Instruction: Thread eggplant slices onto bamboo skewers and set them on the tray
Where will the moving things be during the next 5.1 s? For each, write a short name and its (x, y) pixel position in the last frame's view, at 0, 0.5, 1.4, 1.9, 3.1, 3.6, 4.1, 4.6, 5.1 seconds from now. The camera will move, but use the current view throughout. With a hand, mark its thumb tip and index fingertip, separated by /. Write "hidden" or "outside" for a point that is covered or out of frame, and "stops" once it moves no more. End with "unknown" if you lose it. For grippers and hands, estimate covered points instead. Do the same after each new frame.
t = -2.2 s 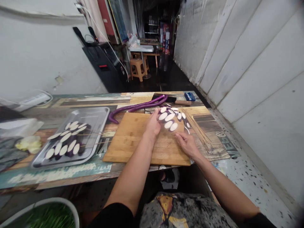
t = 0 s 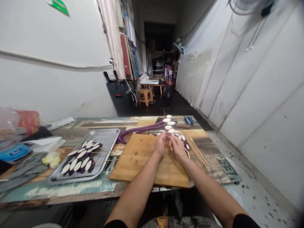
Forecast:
skewer of eggplant slices: (169, 127) (165, 130) (163, 131) (162, 132) (157, 137) (157, 137) (157, 137) (157, 138) (160, 135)
left hand: (166, 134)/(169, 132) (166, 135)/(167, 134) (162, 132)/(163, 132) (161, 131)/(163, 132) (150, 128)/(152, 128) (151, 129)/(152, 129) (151, 128)/(153, 129) (149, 128)/(152, 129) (145, 134)/(144, 131)

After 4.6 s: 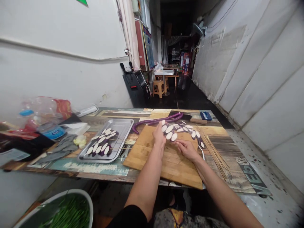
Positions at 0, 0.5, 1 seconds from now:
skewer of eggplant slices: (169, 132) (172, 129) (163, 125)
left hand: (162, 121)/(164, 122) (157, 127)/(156, 124) (148, 144)/(149, 149)
right hand: (176, 143)/(173, 144) (177, 140)/(174, 141) (170, 137)/(169, 138)

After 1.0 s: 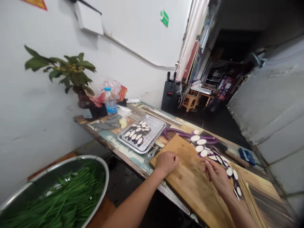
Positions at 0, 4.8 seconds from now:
pile of eggplant slices: (222, 163) (207, 157)
left hand: (177, 157)/(176, 162) (215, 153)/(209, 150)
right hand: (206, 162)/(202, 162) (214, 148)/(212, 155)

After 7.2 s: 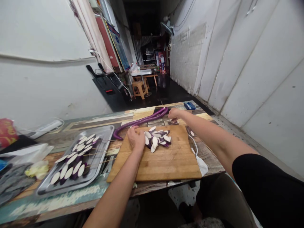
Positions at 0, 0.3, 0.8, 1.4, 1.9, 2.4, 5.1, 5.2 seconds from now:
small eggplant slice: (192, 133) (192, 133) (192, 133) (192, 133) (187, 129) hidden hidden hidden
left hand: (140, 132)/(138, 127) (140, 131)/(138, 127) (140, 131)/(139, 127) (141, 132)/(140, 128) (141, 131)/(140, 128) (146, 129)/(146, 129) unknown

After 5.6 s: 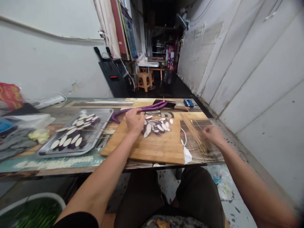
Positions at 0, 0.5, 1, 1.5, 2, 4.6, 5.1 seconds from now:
bamboo skewer: (200, 127) (204, 139) (186, 128) (184, 126) (183, 123) (186, 137) (186, 137)
oval eggplant slice: (171, 121) (173, 119) (175, 116) (181, 120) (180, 122) (176, 116) (176, 116)
left hand: (143, 112)/(143, 110) (172, 120)/(171, 123) (176, 118)/(172, 118) (183, 122)/(179, 121) (183, 122)/(180, 121) (175, 115)/(174, 116) (176, 115)/(174, 116)
right hand: (203, 131)/(203, 133) (210, 143)/(206, 139) (192, 140)/(188, 135) (183, 127)/(181, 126) (184, 126)/(182, 119) (187, 140)/(183, 136) unknown

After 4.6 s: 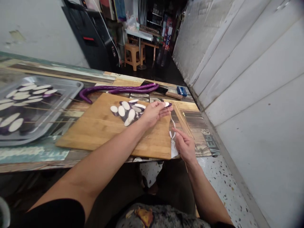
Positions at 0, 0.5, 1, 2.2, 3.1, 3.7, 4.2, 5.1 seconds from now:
oval eggplant slice: (167, 104) (167, 104) (168, 105) (178, 114) (179, 115) (169, 127) stops
left hand: (166, 103)/(165, 104) (168, 103)/(165, 104) (169, 104)/(166, 105) (161, 100)/(163, 98) (168, 102)/(164, 103) (165, 99)/(164, 102) (164, 103)/(166, 102) (162, 101)/(163, 100)

